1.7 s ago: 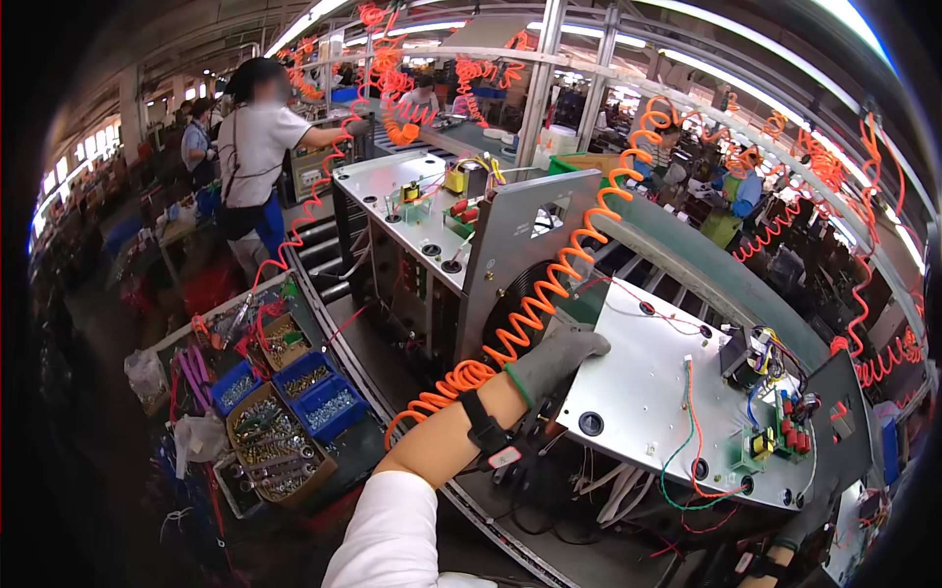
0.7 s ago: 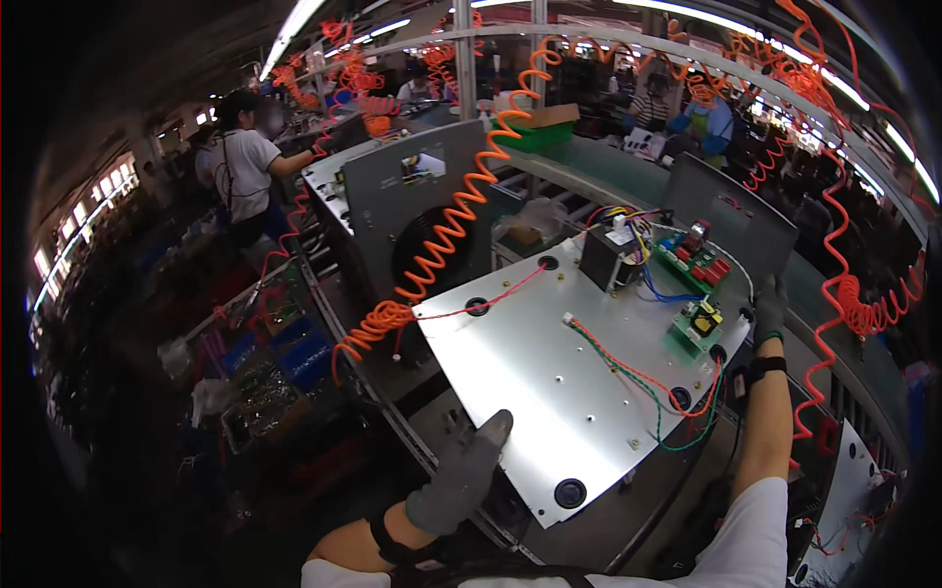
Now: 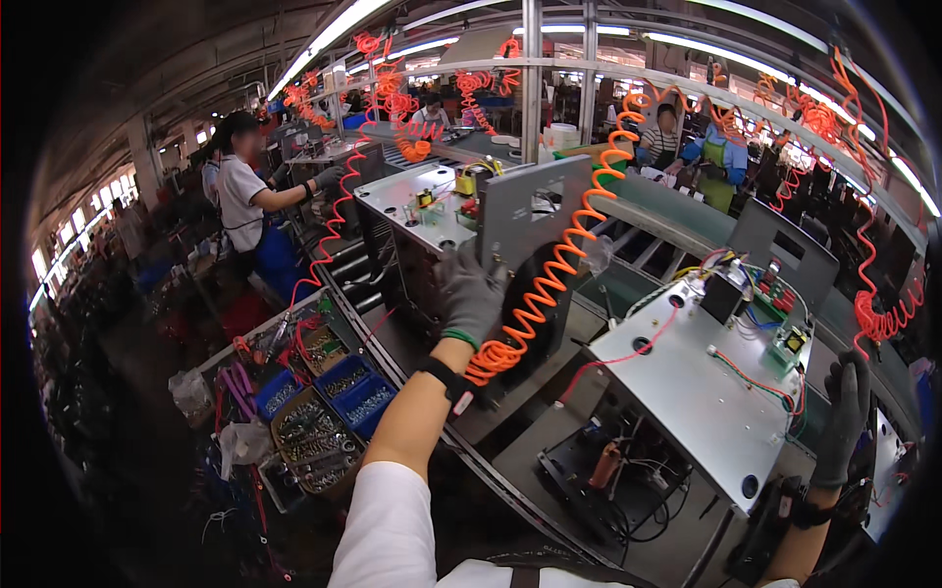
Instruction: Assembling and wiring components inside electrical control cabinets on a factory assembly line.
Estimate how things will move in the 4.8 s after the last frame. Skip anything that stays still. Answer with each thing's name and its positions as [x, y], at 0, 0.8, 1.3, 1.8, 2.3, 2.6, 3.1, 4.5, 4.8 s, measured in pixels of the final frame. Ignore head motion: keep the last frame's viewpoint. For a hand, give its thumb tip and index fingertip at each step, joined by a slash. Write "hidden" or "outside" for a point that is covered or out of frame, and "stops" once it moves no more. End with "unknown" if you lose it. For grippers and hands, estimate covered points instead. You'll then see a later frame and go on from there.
cabinet chassis with silver top plate and circuit boards: [699, 382] [689, 395] [677, 386] [688, 402] [717, 431] [709, 429] [681, 397] stops
cabinet chassis with grey twin-fan panel: [478, 265] [432, 235] stops
left hand: [501, 263]/[466, 235] [512, 381]/[513, 355] [552, 478]/[556, 469] [553, 495]/[555, 489] [561, 517]/[569, 503] [507, 539]/[508, 520] [341, 519]/[332, 510] [280, 454]/[278, 449] [275, 449]/[270, 432]
right hand: [850, 370]/[849, 351] [735, 480]/[750, 466] [724, 483]/[729, 475] [733, 508]/[740, 501] [729, 532]/[748, 526] [743, 526]/[756, 516] [751, 524]/[754, 508] [326, 418]/[331, 416] [327, 413]/[328, 410]

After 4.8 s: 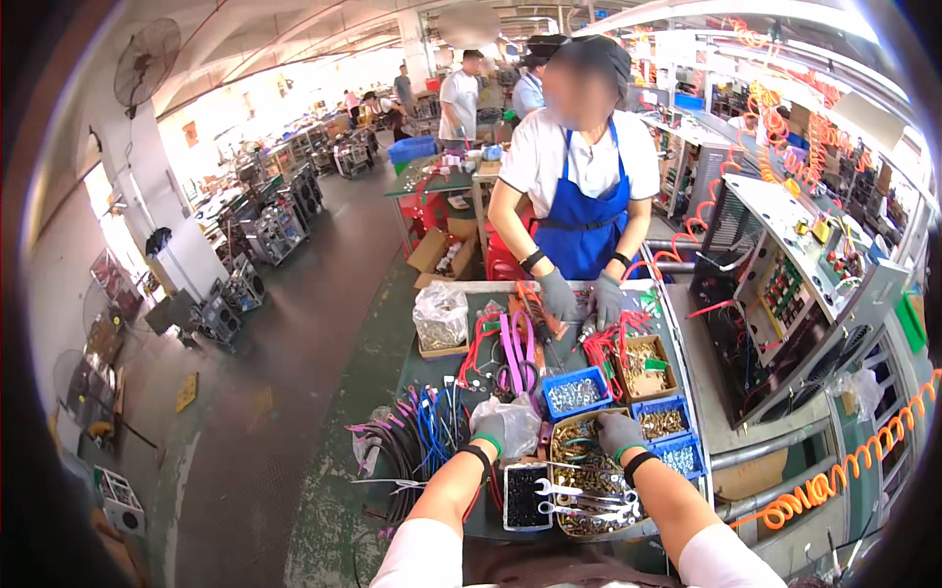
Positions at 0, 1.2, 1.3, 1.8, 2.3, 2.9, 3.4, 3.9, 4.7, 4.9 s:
left hand: [507, 422]/[515, 403] [514, 456]/[522, 443] [521, 466]/[529, 455] [570, 492]/[578, 483] [578, 487]/[586, 481] [563, 503]/[569, 499] [549, 510]/[552, 508] [539, 509]/[546, 507] [547, 520]/[555, 519] [541, 531]/[556, 530]
right hand: [602, 430]/[602, 425] [620, 422]/[615, 417] [623, 420]/[621, 417] [617, 423]/[607, 418] [618, 424]/[614, 415] [574, 501]/[571, 495] [635, 476]/[629, 470] [623, 483]/[622, 481] [565, 515]/[566, 508] [550, 528]/[557, 518]

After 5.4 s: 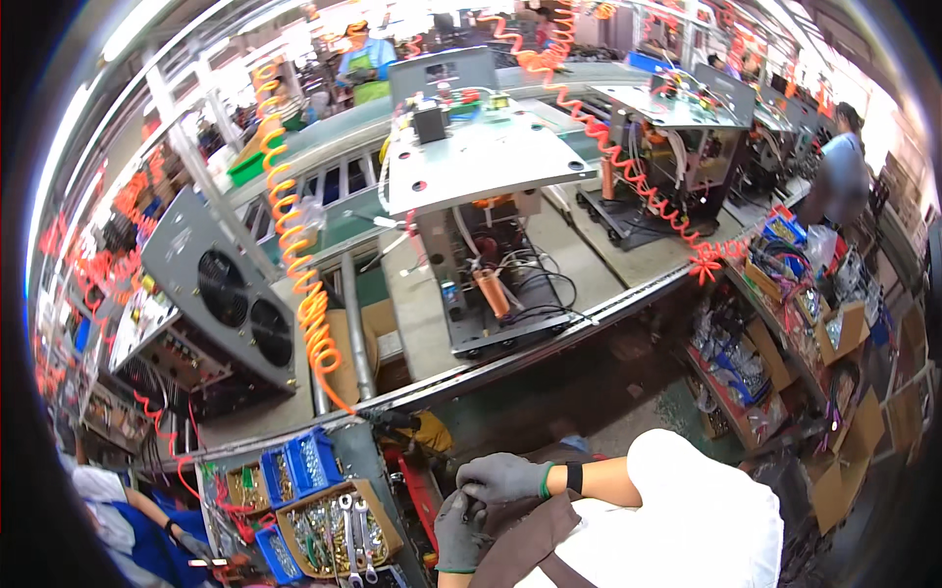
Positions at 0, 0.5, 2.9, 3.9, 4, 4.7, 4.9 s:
bunch of white sleeved cables: hidden [551, 199] [551, 199] [543, 209] [545, 208] [527, 224] [527, 221]
left hand: [460, 496]/[469, 487] [553, 382]/[555, 379] [517, 270]/[520, 278] [543, 253]/[538, 255] [544, 254]/[539, 256] [530, 267]/[519, 270] [528, 260]/[516, 263]
right hand: [470, 490]/[467, 486] [567, 373]/[557, 371] [574, 245]/[575, 231] [562, 281]/[549, 268] [562, 276]/[550, 266] [552, 285]/[541, 280] [549, 281]/[540, 277]

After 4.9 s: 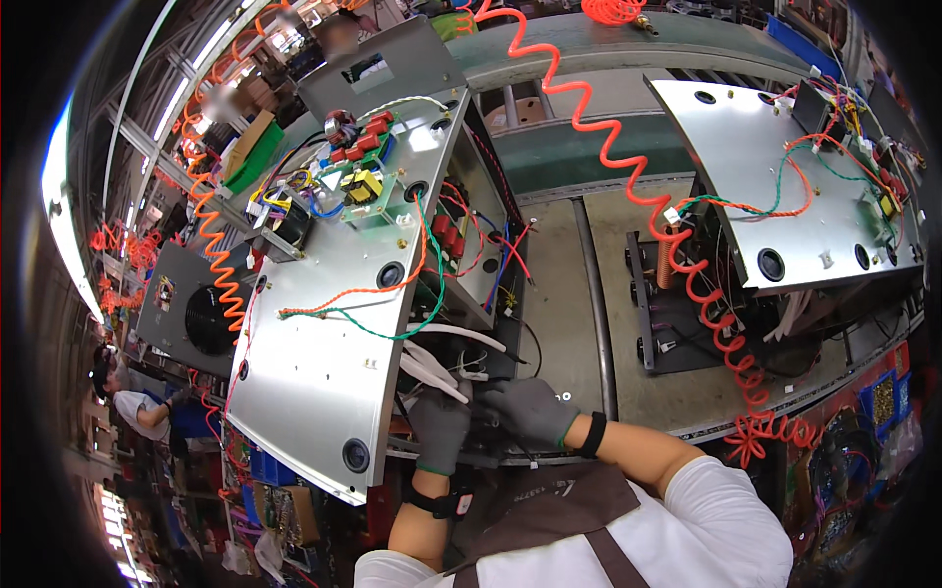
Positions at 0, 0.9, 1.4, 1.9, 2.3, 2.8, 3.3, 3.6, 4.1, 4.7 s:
small silver washer: [557, 402] [557, 402] [557, 402] [557, 402] [557, 402] [557, 402] [557, 402] [527, 393] [491, 383] hidden
bunch of white sleeved cables: [433, 372] [404, 358] hidden hidden hidden hidden [427, 328] [431, 332] stops
left hand: [464, 384]/[452, 380] [434, 346]/[415, 345] [424, 352]/[412, 355] [404, 363]/[391, 356] [399, 332]/[383, 329] [409, 331]/[390, 329] [429, 325]/[407, 317] [451, 353]/[435, 337] [470, 347]/[463, 338] [487, 351]/[489, 352]
right hand: [491, 411]/[486, 398] [434, 353]/[428, 350] [432, 361]/[428, 363] [417, 344]/[414, 354] [421, 348]/[419, 348] [441, 353]/[439, 339] [541, 420]/[541, 412] [529, 405]/[530, 389] [497, 387]/[501, 374] [512, 389]/[519, 388]

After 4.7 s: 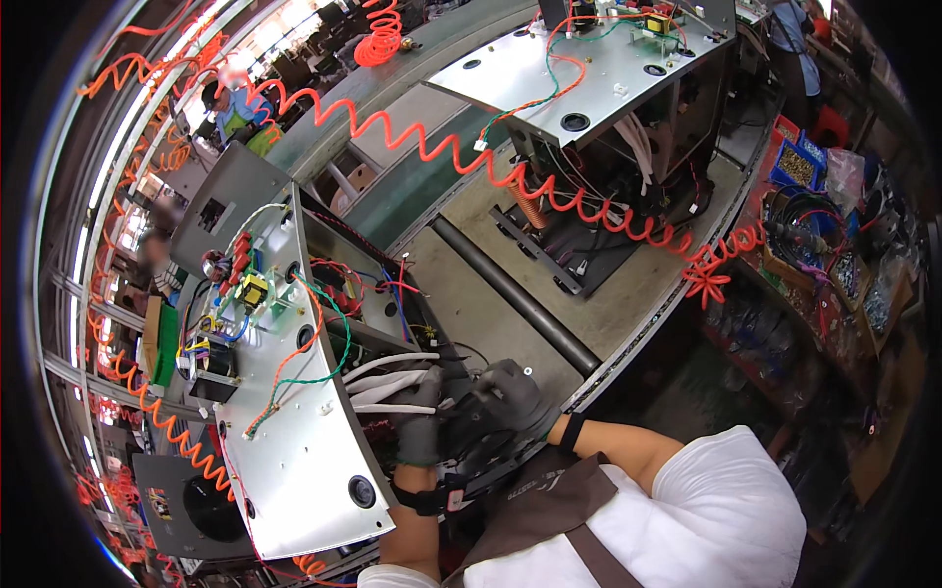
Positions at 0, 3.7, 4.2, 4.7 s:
right hand: [479, 391]/[482, 384] [438, 383]/[429, 376] [535, 376]/[533, 374] [461, 395]/[460, 392]

